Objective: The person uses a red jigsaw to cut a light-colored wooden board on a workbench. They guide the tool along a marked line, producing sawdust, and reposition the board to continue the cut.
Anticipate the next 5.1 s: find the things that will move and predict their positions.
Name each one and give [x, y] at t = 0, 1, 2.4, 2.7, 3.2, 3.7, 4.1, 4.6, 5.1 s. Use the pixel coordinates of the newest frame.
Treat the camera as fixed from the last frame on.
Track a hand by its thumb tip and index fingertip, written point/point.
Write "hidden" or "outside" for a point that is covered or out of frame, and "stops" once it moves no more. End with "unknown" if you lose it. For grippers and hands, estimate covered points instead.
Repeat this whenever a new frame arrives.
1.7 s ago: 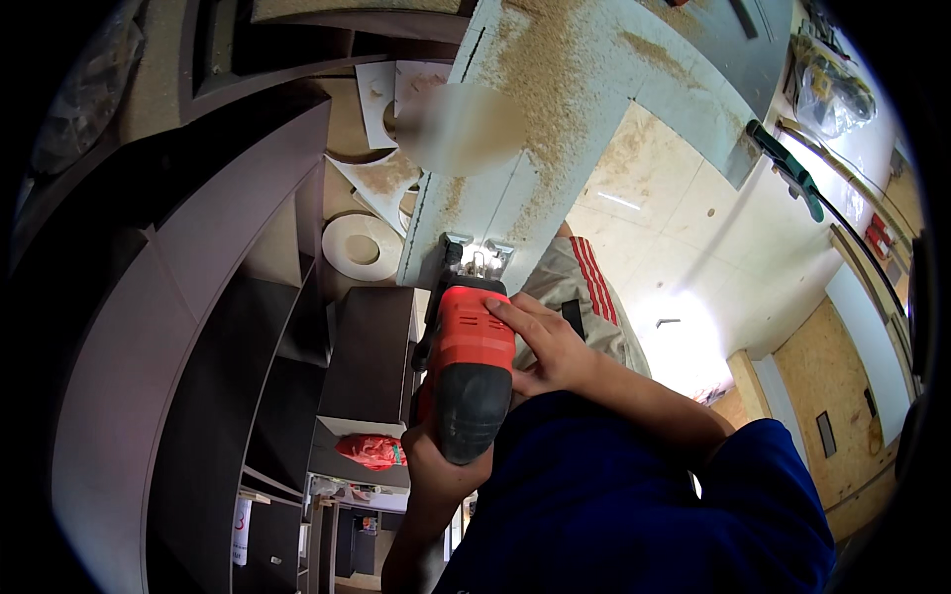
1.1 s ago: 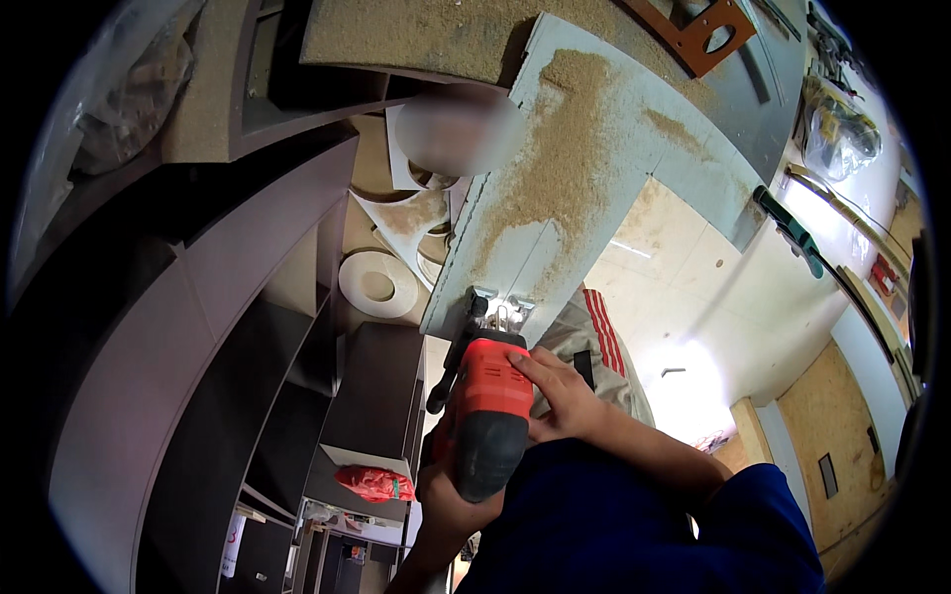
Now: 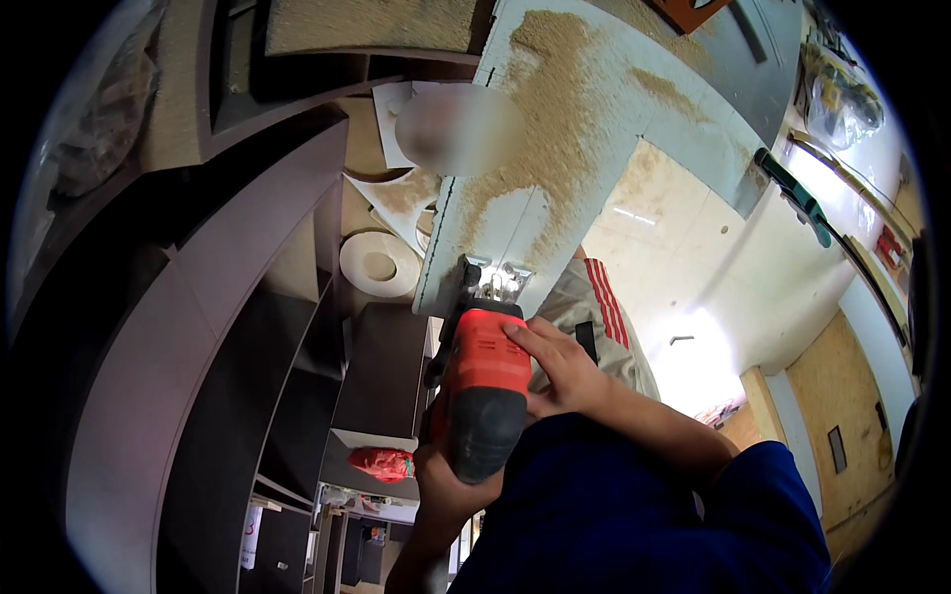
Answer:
red and black jigsaw: [484, 380] [492, 374] [496, 371] [499, 369] [499, 368] stops
left hand: [497, 447]/[485, 437] [507, 446]/[490, 425] [504, 440]/[495, 424] [517, 444]/[497, 422] [519, 440]/[500, 425] stops
right hand: [508, 392]/[508, 323] [513, 386]/[513, 315] [518, 381]/[518, 308] [520, 379]/[520, 307] [522, 375]/[522, 304] [524, 375]/[525, 301] stops

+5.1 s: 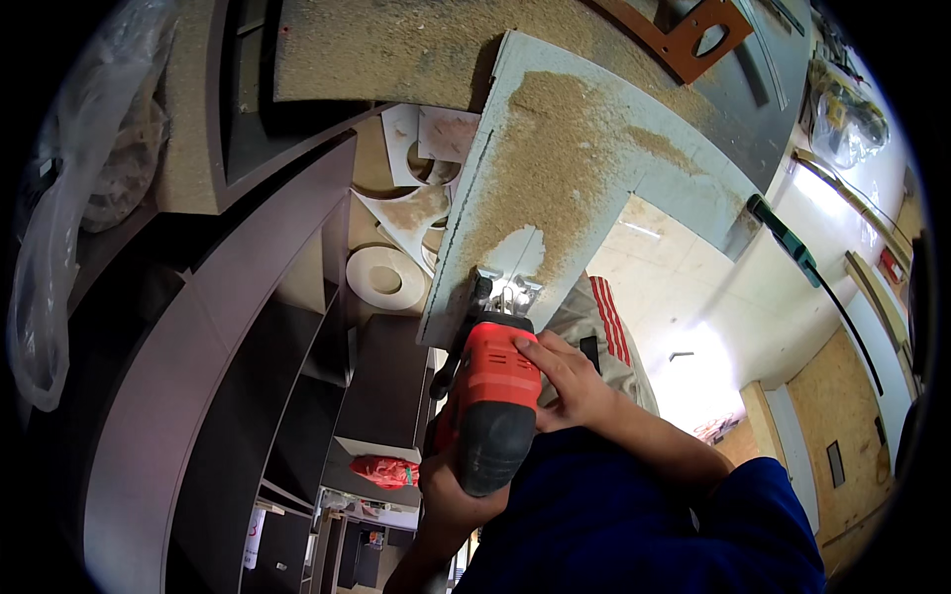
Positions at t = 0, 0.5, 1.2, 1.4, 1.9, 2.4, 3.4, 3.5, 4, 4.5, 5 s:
red and black jigsaw: [496, 394] [497, 392] [500, 390] [500, 391] [502, 389] [503, 387] [508, 383] [508, 384] [509, 379] stops
left hand: [503, 459]/[492, 442] [510, 459]/[495, 445] [506, 459]/[496, 439] [508, 458]/[498, 439] [517, 457]/[498, 440] [517, 459]/[500, 441] [523, 456]/[503, 442] [523, 456]/[504, 442] [520, 454]/[506, 436] [516, 456]/[508, 432] [508, 449]/[505, 442]
right hand: [515, 402]/[519, 336] [518, 399]/[520, 333] [520, 397]/[523, 330] [521, 397]/[524, 329] [523, 394]/[528, 325] [526, 395]/[528, 324] [529, 388]/[533, 317] unknown

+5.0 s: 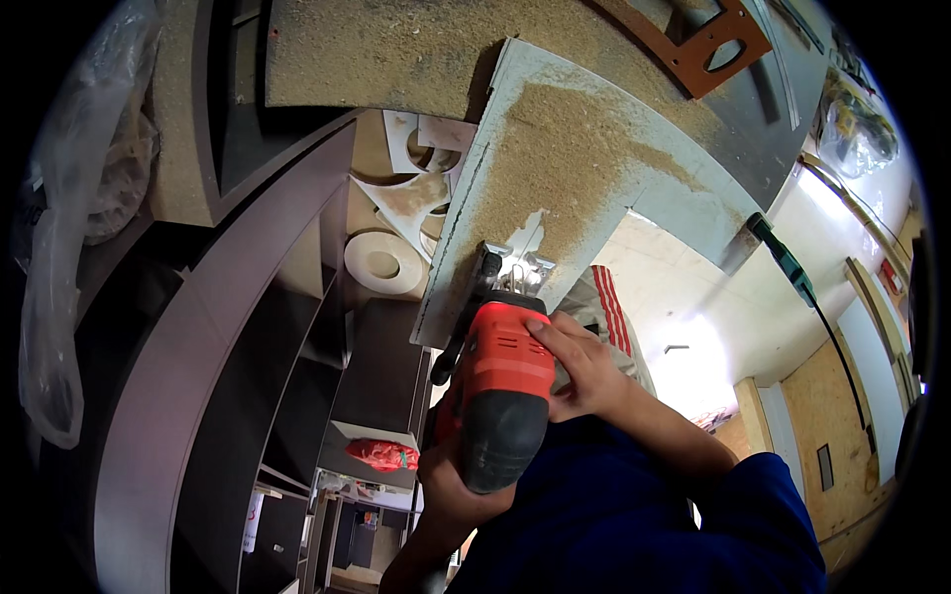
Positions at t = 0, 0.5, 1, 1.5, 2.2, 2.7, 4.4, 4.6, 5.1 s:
red and black jigsaw: [502, 382] [506, 382] [508, 379] [512, 376] [514, 379] [517, 372] stops
left hand: [496, 447]/[493, 440] [495, 452]/[490, 442] [513, 456]/[501, 442] [504, 444]/[502, 444] [498, 445]/[499, 448] [523, 454]/[508, 443] [523, 447]/[505, 435] [525, 457]/[507, 442] [530, 458]/[506, 441]

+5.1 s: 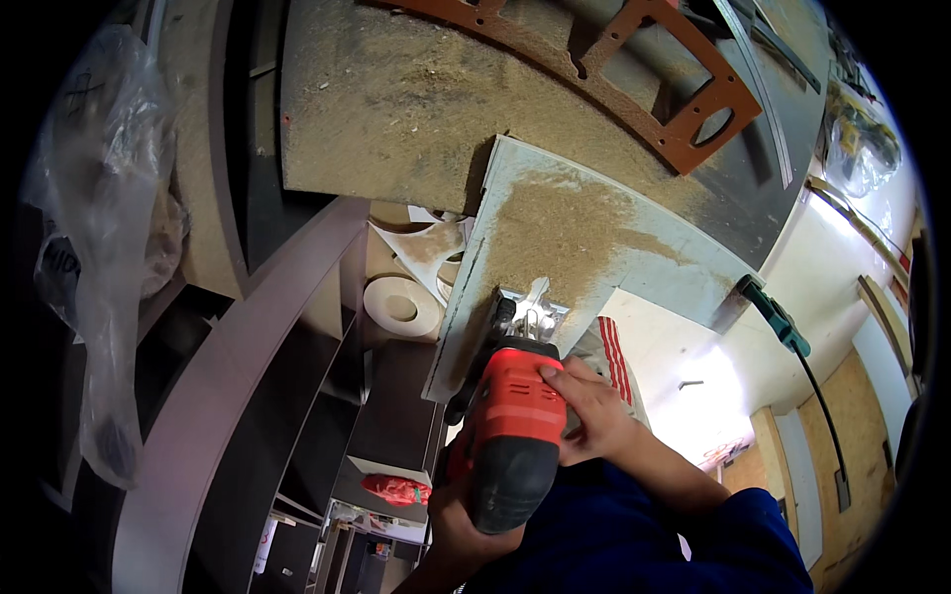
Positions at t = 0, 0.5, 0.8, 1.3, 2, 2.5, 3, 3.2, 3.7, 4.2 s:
red and black jigsaw: [516, 428] [518, 426] [520, 425] [519, 423] [524, 420] [527, 416] [530, 415] [531, 414] [533, 409] [538, 406]
left hand: [524, 504]/[504, 488] [529, 498]/[513, 480] [530, 503]/[512, 482] [532, 503]/[514, 480] [538, 499]/[518, 479] [535, 500]/[516, 482] [528, 490]/[516, 489] [530, 486]/[508, 462] [540, 491]/[517, 453] [541, 489]/[521, 452]
right hand: [540, 426]/[540, 365] [544, 423]/[543, 362] [546, 421]/[547, 359] [551, 420]/[548, 356] [551, 416]/[555, 350] [556, 413]/[557, 346] [559, 411]/[558, 345] [558, 412]/[558, 344] [559, 410]/[565, 340] [563, 407]/[568, 335]

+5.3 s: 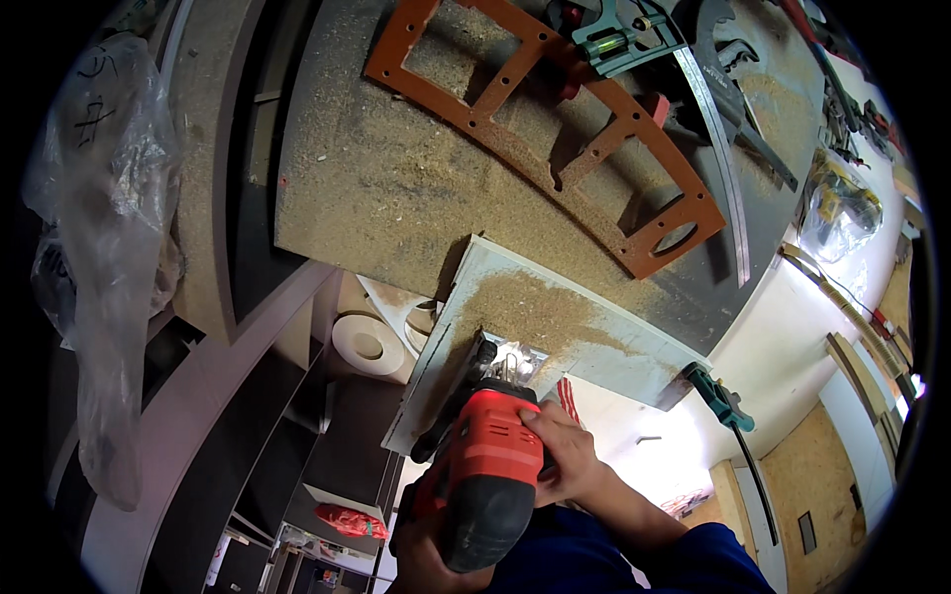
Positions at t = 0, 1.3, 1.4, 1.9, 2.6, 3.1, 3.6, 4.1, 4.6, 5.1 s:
red and black jigsaw: [489, 466] [493, 463] [495, 461] [496, 460] [499, 431] [473, 423] [439, 472] [435, 471] [442, 471] [423, 497]
left hand: [485, 528]/[470, 510] [491, 527]/[451, 506] [492, 527]/[451, 505] [499, 528]/[454, 507] [501, 511]/[480, 479] [475, 495]/[463, 461] [448, 517]/[437, 502] [445, 504]/[435, 490] [446, 509]/[435, 502] [430, 527]/[421, 518]
right hand: [516, 467]/[520, 408] [518, 463]/[523, 403] [519, 462]/[524, 403] [519, 461]/[527, 401] [518, 451]/[528, 386] [491, 449]/[504, 385] [461, 493]/[468, 445] [519, 400]/[532, 366] [510, 370]/[515, 366] [504, 365]/[505, 363]

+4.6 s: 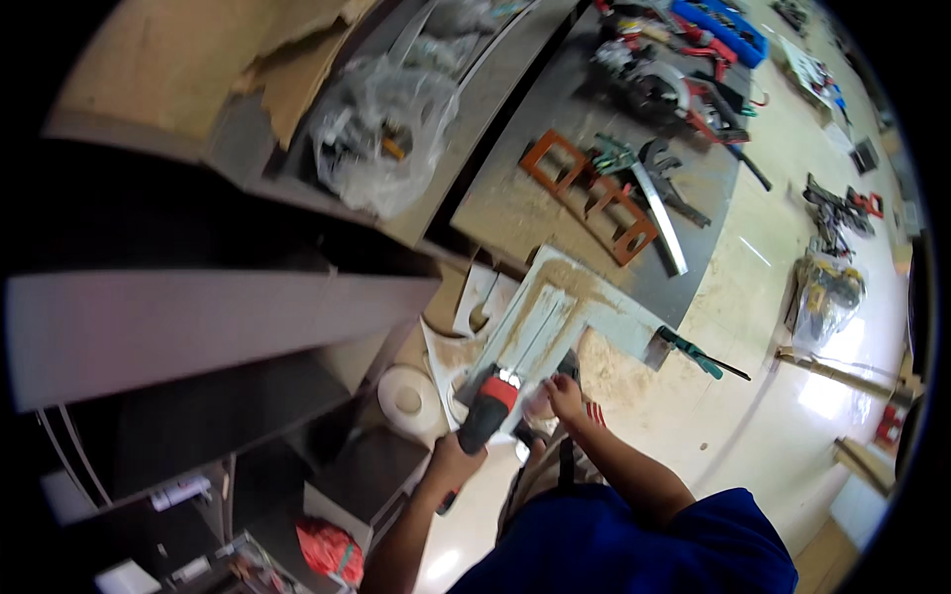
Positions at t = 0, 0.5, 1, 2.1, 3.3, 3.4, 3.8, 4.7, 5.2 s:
red and black jigsaw: [487, 408] [453, 458] [409, 514] [633, 396] [632, 358] [626, 357] [631, 354] [639, 348] [621, 351]
left hand: [480, 446]/[470, 445] [449, 489]/[441, 483] [422, 527]/[420, 526] [592, 480]/[586, 463] [521, 430]/[513, 423] [507, 427]/[498, 422] [510, 427]/[504, 422] [518, 436]/[517, 432] [508, 434]/[506, 430]
right hand: [542, 382]/[545, 384] [538, 376]/[539, 378] [533, 437]/[531, 430] [644, 432]/[642, 417] [651, 398]/[645, 385] [651, 398]/[645, 384] [654, 398]/[651, 385] [660, 382]/[657, 372] [644, 384]/[643, 370]

